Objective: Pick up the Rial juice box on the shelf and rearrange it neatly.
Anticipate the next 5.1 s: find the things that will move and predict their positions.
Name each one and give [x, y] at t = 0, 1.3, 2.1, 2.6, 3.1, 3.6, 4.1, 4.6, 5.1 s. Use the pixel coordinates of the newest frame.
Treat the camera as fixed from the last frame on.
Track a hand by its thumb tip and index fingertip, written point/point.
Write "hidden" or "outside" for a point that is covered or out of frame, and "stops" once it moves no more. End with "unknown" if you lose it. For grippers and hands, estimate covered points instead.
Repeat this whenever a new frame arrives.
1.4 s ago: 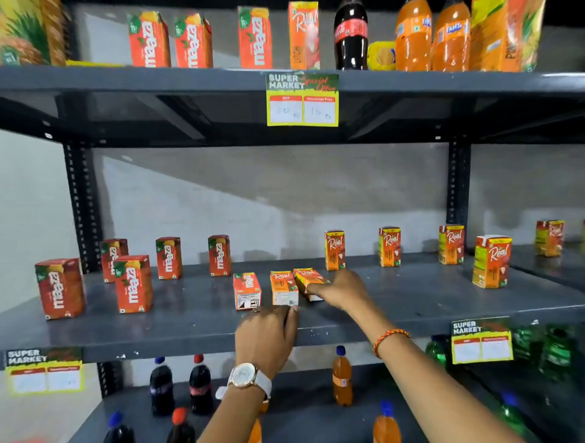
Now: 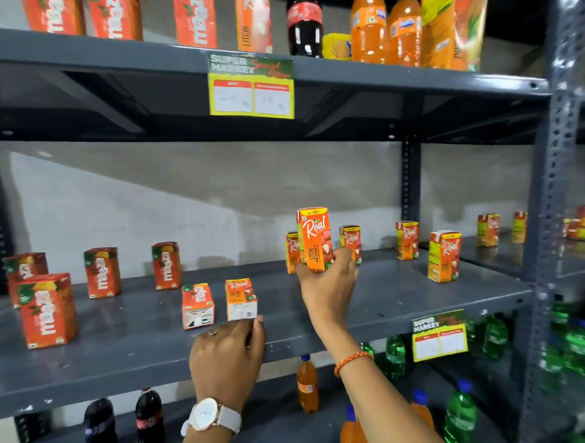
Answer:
orange Real juice box: [314, 239] [386, 262] stops
orange Real juice box: [240, 299] [240, 299] [240, 299] [240, 299] [232, 295] [239, 273] [266, 267] [324, 269] [325, 272]
left hand: [259, 321]/[252, 345] [360, 287]/[352, 303] [360, 288]/[350, 302] [220, 324]/[209, 353] [200, 333]/[198, 349] [201, 333]/[198, 345] [229, 326]/[229, 341] [291, 317]/[288, 330] [291, 316]/[287, 326]
right hand: [296, 261]/[324, 253] [371, 288]/[387, 271] [389, 287]/[389, 279] [259, 286]/[275, 288] [220, 297]/[243, 301] [233, 288]/[236, 277] [259, 282]/[271, 263] [319, 283]/[326, 266] [320, 286]/[327, 270]

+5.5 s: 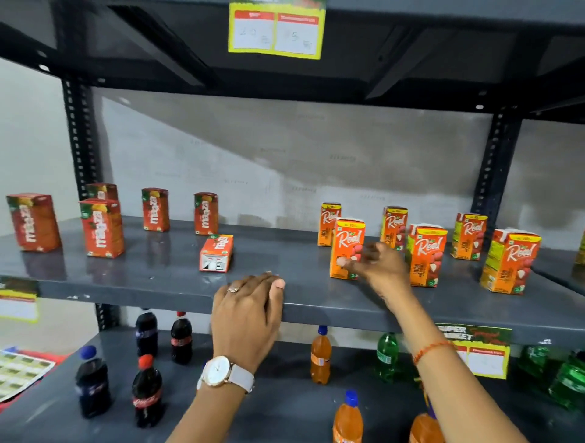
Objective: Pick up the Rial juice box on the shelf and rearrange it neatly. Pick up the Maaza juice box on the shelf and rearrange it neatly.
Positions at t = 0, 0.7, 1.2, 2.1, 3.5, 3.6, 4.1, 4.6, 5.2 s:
red Maaza juice box: [217, 253] [214, 253] [214, 243] [207, 234] [174, 235] stops
left hand: [275, 281]/[278, 285] [112, 274]/[125, 278] [111, 274]/[126, 277] [108, 274]/[125, 276] [100, 270]/[116, 262] [46, 242]/[56, 229] [43, 237]/[28, 242] [46, 238]/[30, 241] [116, 246]/[81, 238]
right hand: [336, 262]/[360, 248] [201, 247]/[219, 257] [201, 257]/[224, 243] [201, 249]/[207, 239] [161, 245]/[188, 225] [134, 235]/[147, 216] [64, 243]/[109, 235] [75, 244]/[115, 238] [135, 248]/[186, 237]

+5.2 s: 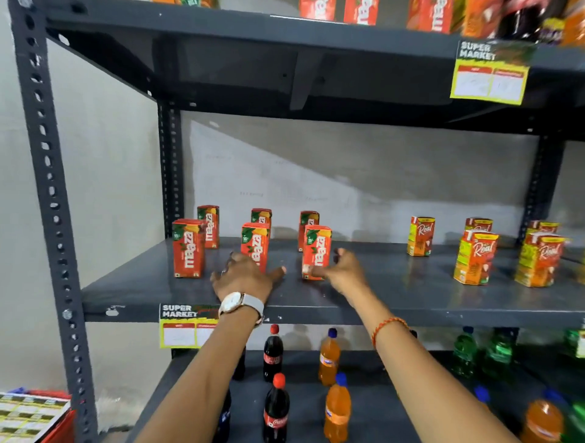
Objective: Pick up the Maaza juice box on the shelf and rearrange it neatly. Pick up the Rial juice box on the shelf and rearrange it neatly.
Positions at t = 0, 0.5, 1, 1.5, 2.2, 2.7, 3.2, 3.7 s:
orange Real juice box: [540, 259] [540, 259] [540, 259] [540, 259] [541, 260] [563, 262] [546, 257] [546, 257]
left hand: [283, 267]/[235, 261] [272, 267]/[237, 268] [277, 266]/[227, 259] [492, 259]/[441, 233] [495, 271]/[464, 275] [532, 266]/[486, 248] [563, 281]/[528, 276] [562, 279]/[528, 277]
right hand: [300, 269]/[328, 255] [310, 275]/[316, 262] [312, 276]/[330, 256] [552, 271]/[565, 272] [532, 280]/[530, 266] outside outside outside

